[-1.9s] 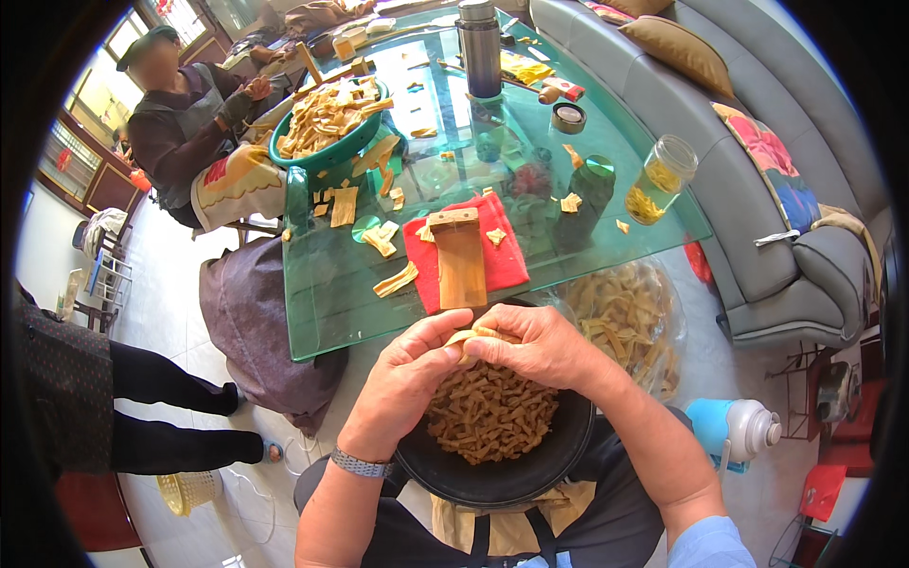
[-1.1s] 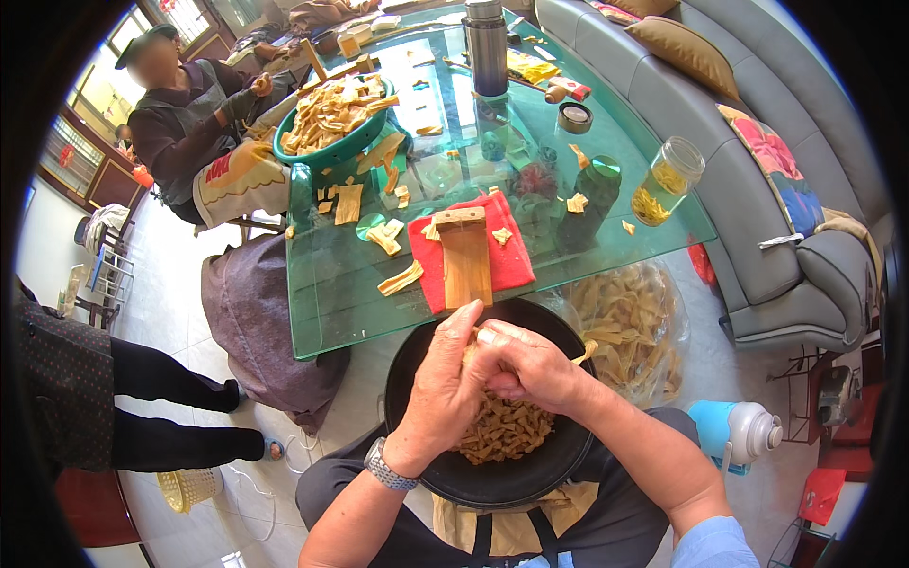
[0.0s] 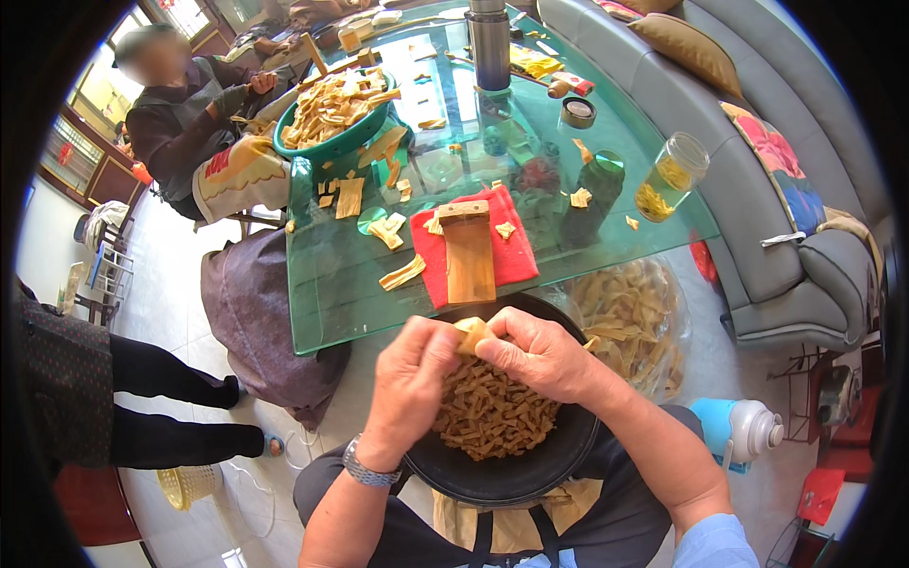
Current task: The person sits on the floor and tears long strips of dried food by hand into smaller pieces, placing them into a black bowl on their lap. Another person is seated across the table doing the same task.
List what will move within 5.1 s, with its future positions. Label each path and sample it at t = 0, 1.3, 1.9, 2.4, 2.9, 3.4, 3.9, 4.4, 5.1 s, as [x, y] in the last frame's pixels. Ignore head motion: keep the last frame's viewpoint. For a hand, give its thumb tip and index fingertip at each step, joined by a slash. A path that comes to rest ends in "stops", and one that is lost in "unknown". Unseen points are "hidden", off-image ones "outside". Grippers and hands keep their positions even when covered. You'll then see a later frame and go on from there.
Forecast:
long pale yellow tofu skin strip: [472, 335] [479, 424] [475, 260] [456, 339] [486, 317] [487, 353] [483, 353] [487, 330] [498, 310]
left hand: [446, 330]/[451, 343] [468, 434]/[444, 439] [449, 265]/[450, 260] [441, 300]/[469, 329] [492, 334]/[508, 311] [481, 367]/[488, 352] [475, 349]/[477, 333] [482, 329]/[483, 312] [486, 323]/[488, 318]
right hand: [484, 342]/[482, 346] [498, 431]/[517, 422] [509, 269]/[504, 256] [483, 339]/[476, 327] [460, 399]/[452, 377] [488, 324]/[496, 329] [478, 342]/[498, 357] [499, 324]/[504, 329] [509, 315]/[504, 315]

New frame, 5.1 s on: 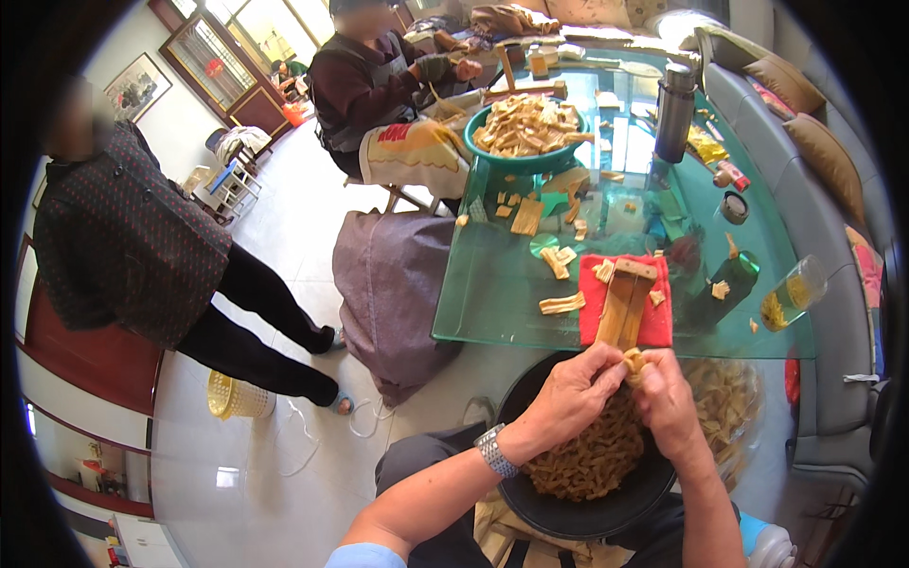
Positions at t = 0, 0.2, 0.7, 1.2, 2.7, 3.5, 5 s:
long pale yellow tofu skin strip: [633, 364] [624, 366] [612, 360] [618, 395] [631, 312] [584, 410] [583, 429]
left hand: [622, 370]/[623, 368] [611, 361]/[614, 364] [584, 338]/[584, 339] [608, 407]/[623, 379] [608, 311]/[614, 299] [618, 356]/[643, 374] [603, 355]/[618, 362]
right hand: [643, 370]/[635, 369] [629, 381]/[627, 375] [626, 381]/[630, 381] [609, 397]/[614, 395] [654, 333]/[653, 315] [609, 407]/[603, 393] [597, 416]/[606, 392]

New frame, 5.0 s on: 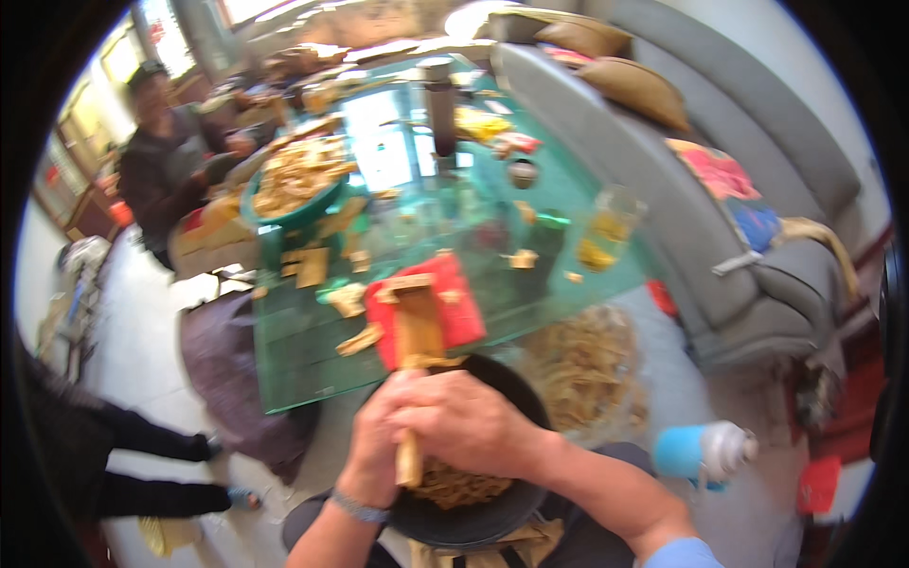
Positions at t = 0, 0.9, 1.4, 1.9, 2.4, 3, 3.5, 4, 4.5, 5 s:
long pale yellow tofu skin strip: [411, 454] [437, 435] [452, 404] [459, 408] [454, 399] [458, 403] [461, 400] [438, 423] [424, 397] [441, 437]
left hand: [406, 377]/[425, 377] [446, 385]/[468, 383] [477, 426]/[474, 444] [465, 432]/[457, 433] [432, 419]/[441, 392] [448, 408]/[451, 393] [453, 398]/[465, 383] [425, 389]/[434, 367] [394, 387]/[404, 392] [442, 451]/[440, 446]
right hand: [418, 438]/[403, 418] [437, 440]/[413, 431] [447, 406]/[446, 396] [460, 405]/[477, 417] [457, 386]/[467, 403] [451, 413]/[465, 413] [467, 396]/[458, 401] [438, 405]/[430, 419] [453, 401]/[452, 400] [440, 446]/[449, 439]

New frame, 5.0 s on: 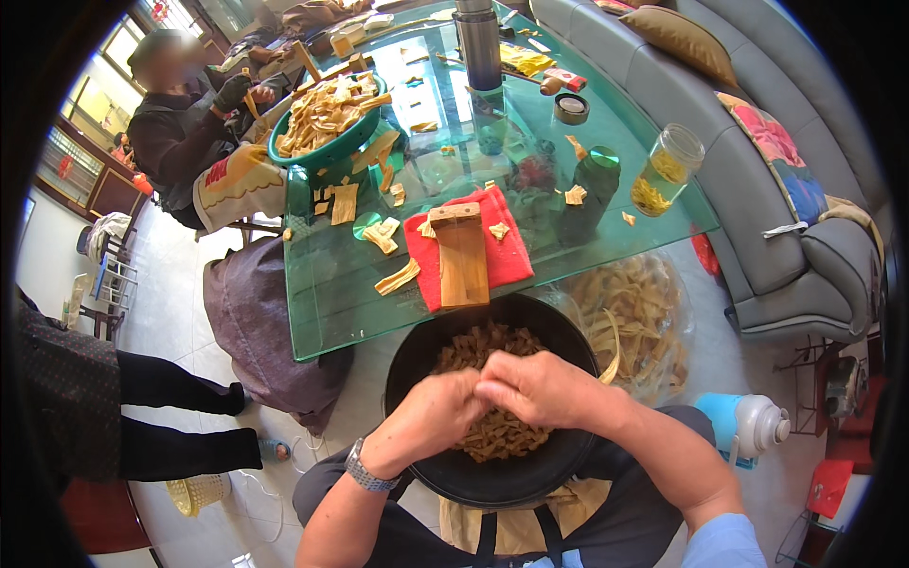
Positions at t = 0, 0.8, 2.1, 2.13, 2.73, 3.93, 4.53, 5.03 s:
long pale yellow tofu skin strip: [486, 386] [470, 275] [448, 340] [446, 339] [480, 338] [469, 333] [456, 346] [457, 351]
left hand: [486, 401]/[484, 396] [439, 287]/[445, 274] [481, 326]/[505, 311] [488, 336]/[508, 319] [463, 352]/[469, 342] [461, 342]/[468, 303] [437, 316]/[456, 323] [399, 310]/[414, 347]
right hand: [486, 397]/[495, 389] [508, 283]/[499, 263] [467, 360]/[462, 341] [468, 359]/[464, 339] [485, 323]/[499, 328] [479, 324]/[478, 324] [468, 340]/[465, 350] [478, 358]/[488, 357]

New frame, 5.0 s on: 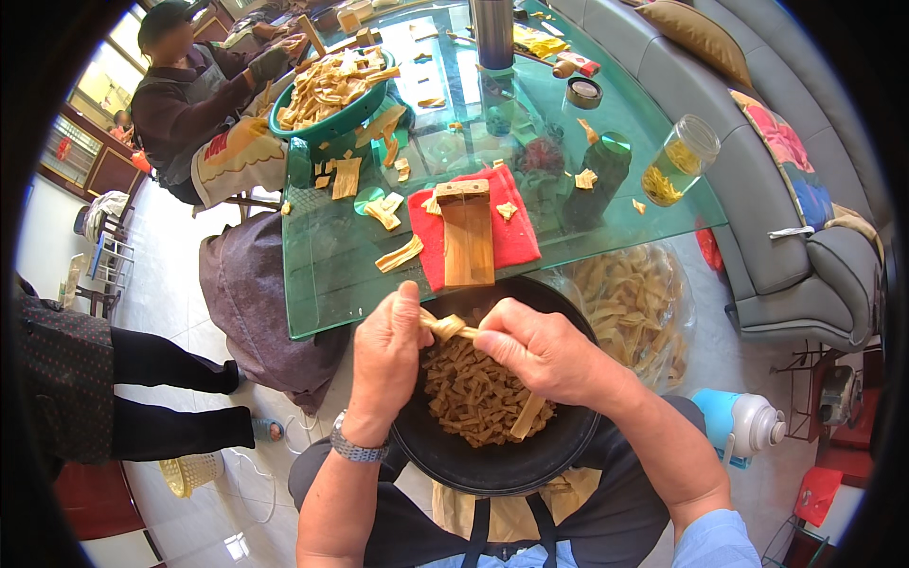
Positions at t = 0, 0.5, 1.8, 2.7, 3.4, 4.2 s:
long pale yellow tofu skin strip: [460, 331] [520, 380] [461, 383] [491, 372] [498, 372] [479, 341]
left hand: [400, 286]/[415, 325] [550, 402]/[547, 404] [434, 308]/[467, 314] [520, 381]/[532, 382] [480, 366]/[489, 348] [469, 344]/[465, 331]
right hand: [482, 338]/[492, 338] [484, 331]/[489, 353] [481, 402]/[449, 381] [483, 369]/[481, 358] [494, 349]/[508, 373] [495, 331]/[491, 341]

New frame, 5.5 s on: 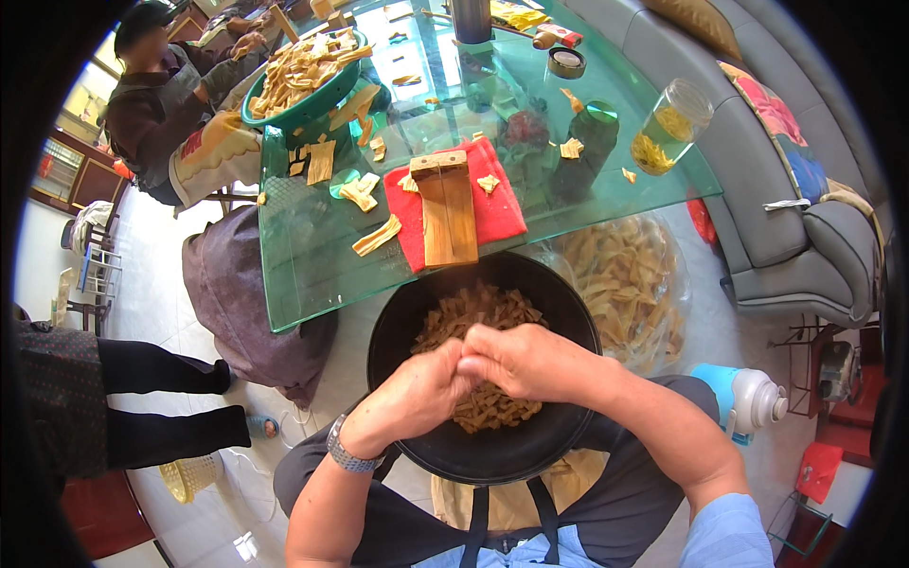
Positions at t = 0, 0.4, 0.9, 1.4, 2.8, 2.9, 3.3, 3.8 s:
long pale yellow tofu skin strip: [466, 365] [475, 383] [478, 373] [482, 358] [465, 291] [464, 263] [457, 210] [503, 253]
left hand: [481, 376]/[473, 370] [479, 400]/[476, 404] [487, 392]/[467, 406] [480, 370]/[479, 369] [434, 299]/[427, 296] [429, 273]/[427, 269] [429, 217]/[426, 213] [432, 253]/[438, 238]
right hand: [466, 371]/[480, 358] [489, 389]/[500, 377] [497, 374]/[506, 364] [491, 368]/[487, 354] [494, 296]/[504, 295] [497, 267]/[505, 261] [488, 214]/[497, 211] [502, 190]/[478, 213]

